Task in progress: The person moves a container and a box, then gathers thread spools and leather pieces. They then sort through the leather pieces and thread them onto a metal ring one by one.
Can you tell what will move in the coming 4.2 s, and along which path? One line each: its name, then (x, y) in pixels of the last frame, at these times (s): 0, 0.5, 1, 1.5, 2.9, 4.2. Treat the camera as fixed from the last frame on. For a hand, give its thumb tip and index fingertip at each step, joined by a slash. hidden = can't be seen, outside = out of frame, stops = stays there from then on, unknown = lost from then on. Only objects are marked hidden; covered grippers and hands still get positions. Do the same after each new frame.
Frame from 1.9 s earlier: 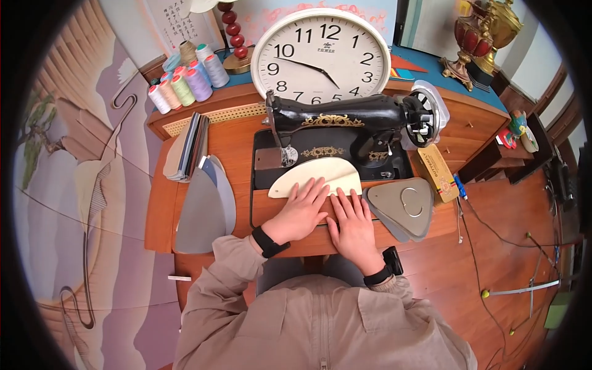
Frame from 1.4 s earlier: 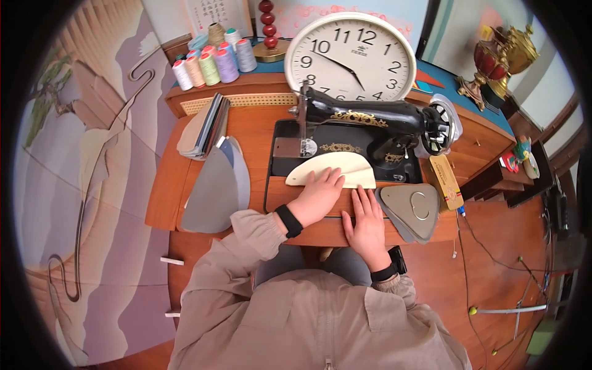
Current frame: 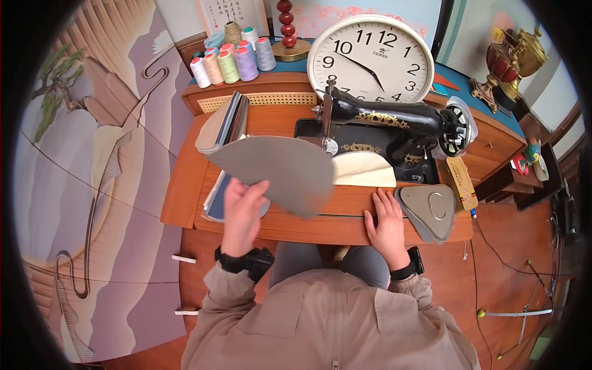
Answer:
cream leather piece with pale lavender back: (359, 169) (359, 169) (359, 169) (359, 169) (359, 169) (354, 183)
grey leather piece with tan back: (280, 169) (352, 158) (362, 160) (325, 199) (330, 212) (292, 236)
left hand: (265, 180)/(263, 163) (344, 166)/(346, 157) (355, 165)/(366, 160) (325, 212)/(331, 203) (291, 221)/(288, 216) (253, 222)/(253, 213)
right hand: (368, 213)/(377, 194) (367, 215)/(377, 196) (368, 214)/(376, 196) (382, 208)/(379, 199) (378, 215)/(379, 202) (390, 219)/(381, 211)

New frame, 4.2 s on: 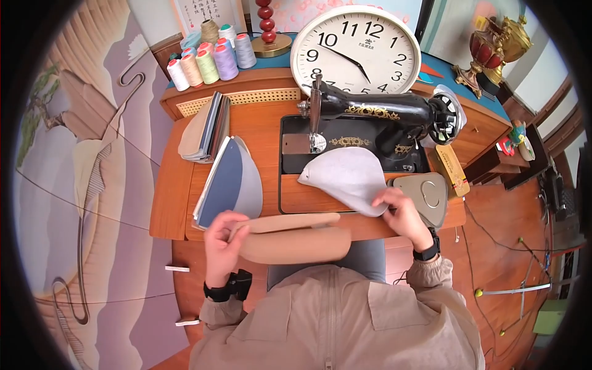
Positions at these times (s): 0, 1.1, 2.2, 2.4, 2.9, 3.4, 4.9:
cream leather piece with pale lavender back: (346, 179) (342, 220) hidden hidden hidden hidden hidden
grey leather piece with tan back: (291, 240) (346, 180) (341, 189) (341, 189) (351, 155) (351, 155) hidden
dark blue leather piece with grey back: (227, 183) (227, 183) (226, 179) (241, 190) (363, 196) (345, 195) (341, 183)
light blue leather piece with grey back: hidden hidden hidden hidden (226, 189) (226, 189) (226, 177)
left hand: (249, 229)/(247, 219) (311, 176)/(303, 151) (234, 198)/(224, 188) (222, 196)/(218, 190) (303, 197)/(306, 186) (324, 218)/(319, 204) (232, 202)/(226, 192)
right hand: (386, 211)/(377, 204) (380, 202)/(386, 184) (375, 208)/(374, 209) (374, 212)/(374, 212) (361, 235)/(357, 220) (383, 197)/(383, 185) (350, 221)/(346, 206)

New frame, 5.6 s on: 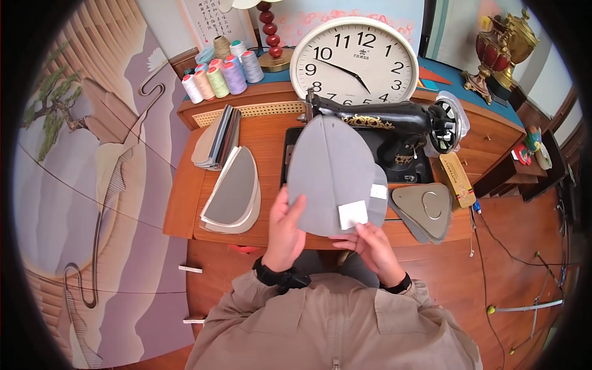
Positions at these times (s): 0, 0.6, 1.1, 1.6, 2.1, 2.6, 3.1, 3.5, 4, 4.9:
light blue leather piece with grey back: (330, 176) (344, 193) (340, 192) (340, 192) (340, 192) (340, 192) (340, 192) (340, 192) hidden hidden
grey leather piece with light beige back: (232, 189) (232, 189) (232, 189) (232, 184) (246, 186) (336, 186) (336, 207) (344, 201) (339, 195) (340, 193)
left hand: (304, 199)/(302, 181) (320, 215)/(317, 194) (272, 210)/(274, 204) (241, 206)/(238, 201) (218, 187)/(228, 189) (284, 198)/(290, 197) (307, 209)/(311, 205) (325, 218)/(328, 211) (331, 220)/(339, 225) (244, 208)/(240, 201)
right hand: (354, 227)/(345, 215) (377, 205)/(386, 186) (346, 228)/(342, 215) (346, 228)/(343, 215) (345, 230)/(345, 215) (367, 221)/(359, 211) (361, 223)/(360, 217) (377, 207)/(379, 197) (366, 209)/(371, 186) (342, 220)/(342, 198)

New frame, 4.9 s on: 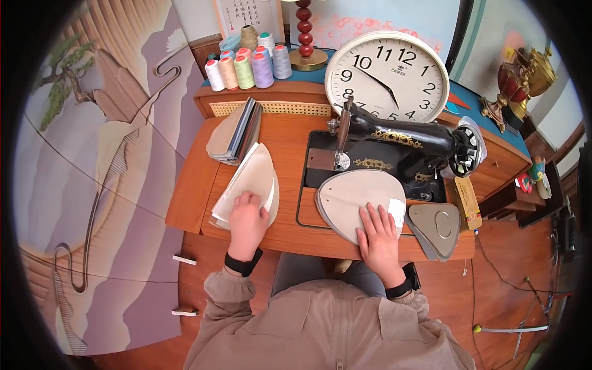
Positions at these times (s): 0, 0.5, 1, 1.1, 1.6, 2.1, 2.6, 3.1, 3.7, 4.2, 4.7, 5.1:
beige leather piece with tan back: (250, 180) (253, 184) (366, 219) (355, 217) (356, 211) (367, 209) (362, 203) stops
white leather piece with lavender back: hidden hidden (247, 187) (247, 187) (247, 187) (247, 187) (247, 187) (247, 187) (250, 180) (280, 202) (343, 211) (359, 216)
left hand: (261, 208)/(258, 200) (239, 188)/(241, 191) (317, 205)/(331, 209) (308, 202)/(321, 205) (329, 221)/(333, 218) (355, 238)/(359, 235) (357, 234)/(364, 241) (272, 204)/(263, 196) (262, 198)/(255, 201) (238, 188)/(253, 187) (280, 210)/(294, 212) (334, 233)/(333, 223)
right hand: (362, 231)/(364, 209) (363, 233)/(368, 212) (362, 262)/(356, 241) (360, 263)/(353, 250) (384, 232)/(380, 229) (399, 210)/(403, 205) (381, 214)/(387, 193) (357, 227)/(361, 204) (358, 228)/(363, 206) (359, 230)/(365, 207) (366, 247)/(362, 238) (390, 218)/(395, 207)

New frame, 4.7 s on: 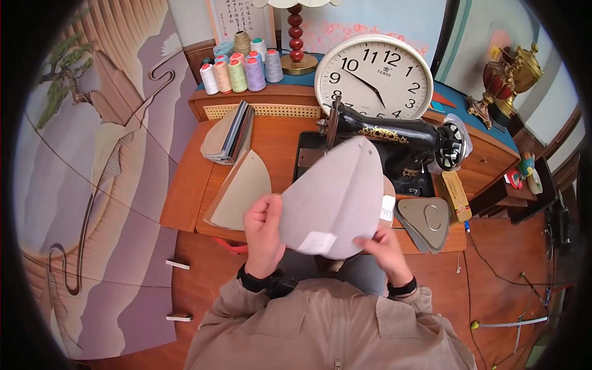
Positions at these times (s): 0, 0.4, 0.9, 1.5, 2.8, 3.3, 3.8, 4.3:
white leather piece with lavender back: (333, 199) (349, 208) (359, 202) (382, 196) stops
light khaki leather piece: (240, 192) (240, 192) (240, 192) (240, 192) (240, 192) (246, 184) (293, 176) (334, 189)
left hand: (274, 200)/(287, 202) (325, 226)/(325, 217) (341, 226)/(344, 230) (272, 203)/(265, 193) (257, 216)/(257, 197) (261, 205)/(260, 196) (255, 189)/(267, 185) (289, 200)/(300, 195)
right hand: (357, 238)/(353, 229) (379, 211)/(384, 202) (377, 208)/(385, 186) (354, 220)/(359, 197) (353, 221)/(361, 198) (353, 222)/(359, 199) (357, 224)/(367, 195) (368, 233)/(365, 229)

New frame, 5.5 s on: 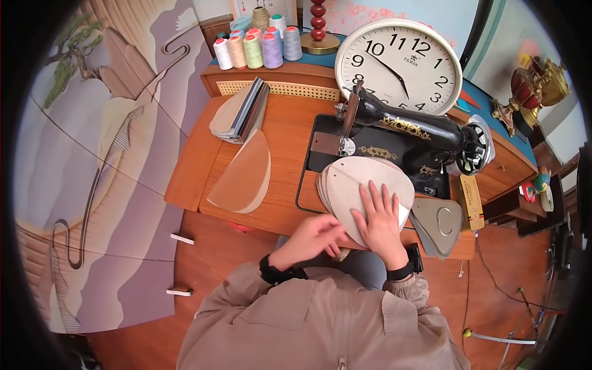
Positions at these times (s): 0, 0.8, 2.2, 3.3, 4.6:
light khaki leather piece: (368, 194) (381, 198) (381, 198) (381, 198) hidden
brown leather piece: (241, 174) (243, 165) (362, 201) (366, 200) (367, 196)
left hand: (339, 226)/(343, 228) (255, 189)/(250, 186) (317, 199)/(322, 192) (350, 222)/(354, 226) (262, 187)/(258, 190)

